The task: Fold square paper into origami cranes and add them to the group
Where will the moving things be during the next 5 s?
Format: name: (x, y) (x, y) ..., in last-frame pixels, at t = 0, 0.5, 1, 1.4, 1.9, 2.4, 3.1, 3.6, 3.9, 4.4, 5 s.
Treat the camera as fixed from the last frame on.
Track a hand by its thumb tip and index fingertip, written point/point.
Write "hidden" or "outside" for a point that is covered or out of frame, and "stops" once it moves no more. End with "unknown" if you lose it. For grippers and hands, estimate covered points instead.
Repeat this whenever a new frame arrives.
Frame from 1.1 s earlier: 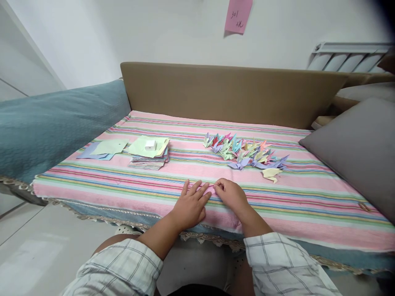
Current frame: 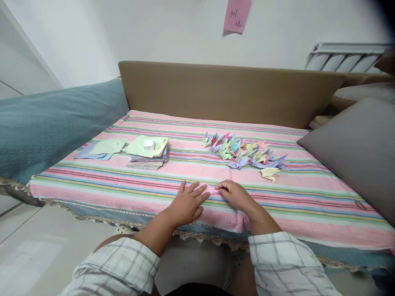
right hand: (221, 190)/(214, 189) (220, 187)/(218, 190) (217, 186)/(221, 197) (217, 186)/(221, 196) (216, 185)/(220, 196) (213, 187)/(219, 196) (214, 189)/(219, 195) (210, 184)/(214, 192) (210, 186)/(216, 192) (211, 189)/(216, 190) (230, 190)/(224, 186)

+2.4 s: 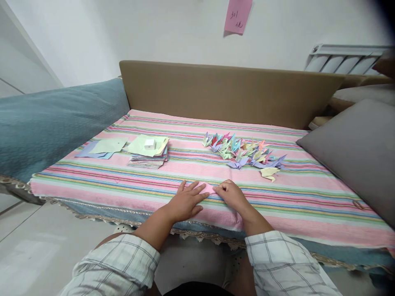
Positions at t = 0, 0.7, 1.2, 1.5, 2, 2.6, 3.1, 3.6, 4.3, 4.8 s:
right hand: (213, 186)/(219, 195) (214, 188)/(219, 194) (210, 183)/(214, 191) (210, 185)/(215, 191) (211, 188)/(216, 189) (229, 189)/(224, 185) (197, 210)/(200, 185) (207, 207)/(212, 186) (218, 200)/(222, 193) (202, 207)/(205, 187)

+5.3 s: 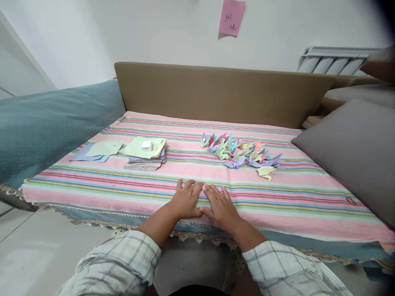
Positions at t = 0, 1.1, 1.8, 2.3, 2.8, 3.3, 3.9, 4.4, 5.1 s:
left hand: (202, 210)/(206, 186) (197, 213)/(201, 196) (194, 214)/(190, 190) (199, 216)/(202, 194) (197, 218)/(201, 197) (197, 217)/(201, 197) (197, 216)/(203, 194) (200, 218)/(204, 194) (195, 194)/(194, 182)
right hand: (201, 206)/(202, 191) (200, 209)/(202, 192) (200, 209)/(202, 192) (200, 210)/(202, 192) (208, 210)/(207, 194) (213, 202)/(215, 193) (194, 207)/(196, 186) (207, 207)/(210, 187) (209, 197)/(209, 188)

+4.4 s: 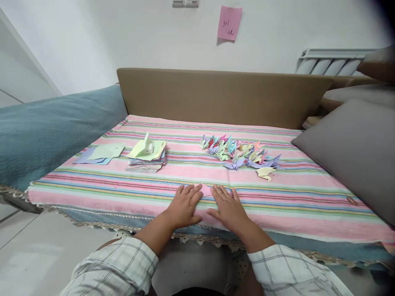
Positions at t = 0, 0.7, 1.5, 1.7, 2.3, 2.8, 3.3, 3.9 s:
left hand: (201, 219)/(204, 195) (195, 196)/(195, 184) (200, 198)/(202, 194) (199, 196)/(199, 195) (199, 192)/(198, 194) (199, 194)/(196, 195) (198, 192)/(194, 195) (197, 193)/(195, 190)
right hand: (207, 208)/(210, 189) (209, 198)/(209, 189) (205, 196)/(204, 195) (205, 194)/(204, 196) (203, 195)/(202, 194) (203, 194)/(204, 196) (204, 191)/(206, 195) (206, 192)/(207, 190)

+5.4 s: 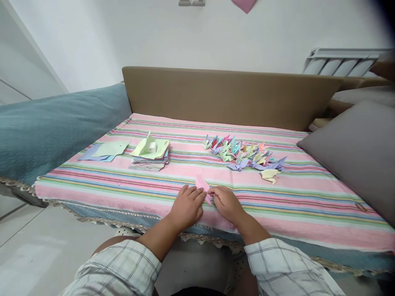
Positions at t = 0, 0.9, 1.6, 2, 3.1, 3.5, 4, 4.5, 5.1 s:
left hand: (200, 205)/(208, 194) (200, 199)/(202, 190) (201, 194)/(202, 189) (199, 193)/(197, 195) (197, 194)/(200, 186) (197, 194)/(202, 196) (197, 200)/(202, 197) (194, 208)/(202, 197) (193, 210)/(197, 196)
right hand: (214, 195)/(207, 196) (206, 198)/(204, 196) (205, 195)/(205, 197) (206, 193)/(206, 197) (206, 193)/(204, 190) (209, 194)/(204, 191) (209, 198)/(200, 197) (214, 198)/(206, 196) (200, 206)/(198, 194)

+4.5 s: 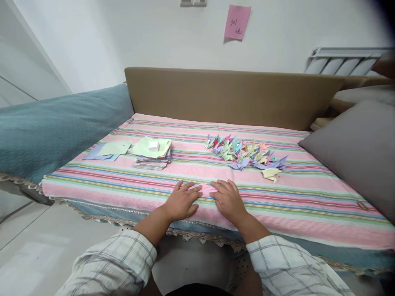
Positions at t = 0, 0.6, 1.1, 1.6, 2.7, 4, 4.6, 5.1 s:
left hand: (196, 206)/(204, 195) (195, 208)/(200, 194) (190, 206)/(196, 194) (198, 193)/(198, 196) (203, 207)/(207, 190) (203, 216)/(208, 193) (203, 195)/(203, 194) (203, 191)/(199, 192)
right hand: (216, 197)/(208, 194) (203, 204)/(200, 192) (203, 204)/(200, 192) (205, 201)/(200, 192) (206, 189)/(209, 191) (213, 191)/(211, 195) (209, 194)/(207, 194) (208, 191)/(210, 195)

